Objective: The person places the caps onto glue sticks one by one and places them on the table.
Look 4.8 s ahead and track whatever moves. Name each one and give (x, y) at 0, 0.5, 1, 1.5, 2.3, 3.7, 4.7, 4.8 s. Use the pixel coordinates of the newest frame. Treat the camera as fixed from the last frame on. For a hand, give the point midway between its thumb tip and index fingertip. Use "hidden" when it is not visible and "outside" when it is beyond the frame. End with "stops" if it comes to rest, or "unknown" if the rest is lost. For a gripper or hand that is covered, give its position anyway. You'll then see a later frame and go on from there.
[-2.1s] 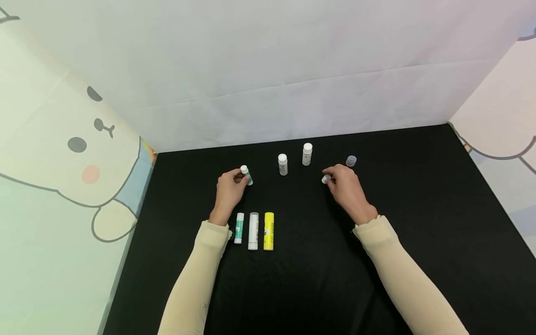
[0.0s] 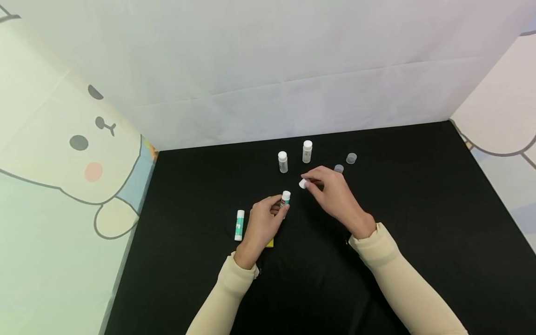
green and white glue stick: (285, 201) (288, 204) (289, 205) (290, 207) (291, 210) (290, 213) (288, 219) (289, 218)
small white cap: (303, 183) (300, 187) (297, 190) (293, 196) (293, 202) (293, 207) (292, 213) (292, 213)
left hand: (287, 203) (291, 207) (292, 208) (293, 210) (295, 213) (295, 216) (295, 220) (295, 220)
right hand: (305, 182) (302, 186) (298, 189) (295, 194) (294, 200) (293, 206) (292, 212) (292, 212)

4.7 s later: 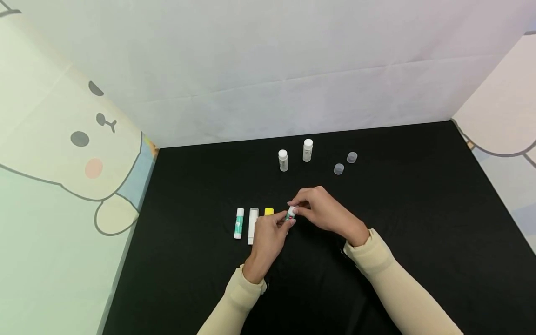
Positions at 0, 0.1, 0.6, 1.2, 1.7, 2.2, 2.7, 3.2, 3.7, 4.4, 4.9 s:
green and white glue stick: (288, 217) (288, 217) (289, 217) (288, 215) (287, 222) (284, 227) stops
left hand: (295, 218) (295, 218) (295, 218) (294, 217) (293, 225) (288, 228) stops

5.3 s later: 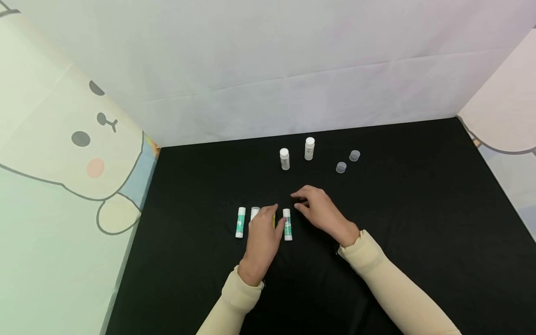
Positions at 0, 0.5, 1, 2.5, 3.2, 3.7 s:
left hand: (283, 214) (273, 197) (271, 179) (277, 161) (282, 157) (286, 156)
right hand: (294, 202) (307, 190) (324, 178) (339, 169) stops

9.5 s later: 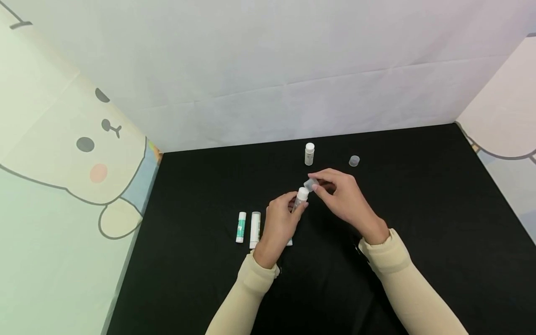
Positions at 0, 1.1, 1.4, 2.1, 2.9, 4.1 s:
white glue stick with barcode: (300, 199) (303, 207) (302, 209) (303, 212) (305, 215) (306, 217)
clear plastic cap: (311, 184) (309, 197) (309, 199) (309, 203) (310, 207) (311, 210)
left hand: (306, 201) (311, 207) (311, 208) (313, 212) (315, 215) (316, 219)
right hand: (312, 183) (309, 195) (308, 198) (309, 203) (312, 207) (312, 209)

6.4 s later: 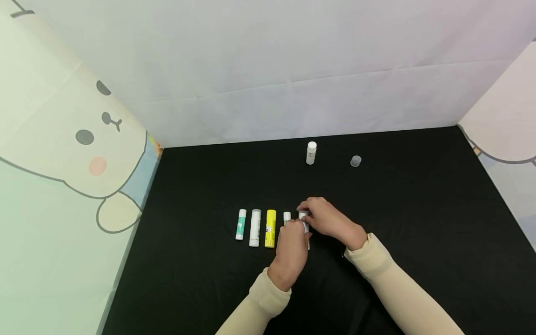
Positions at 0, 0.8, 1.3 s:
left hand: (309, 235) (308, 234) (308, 223)
right hand: (302, 215) (301, 215) (310, 204)

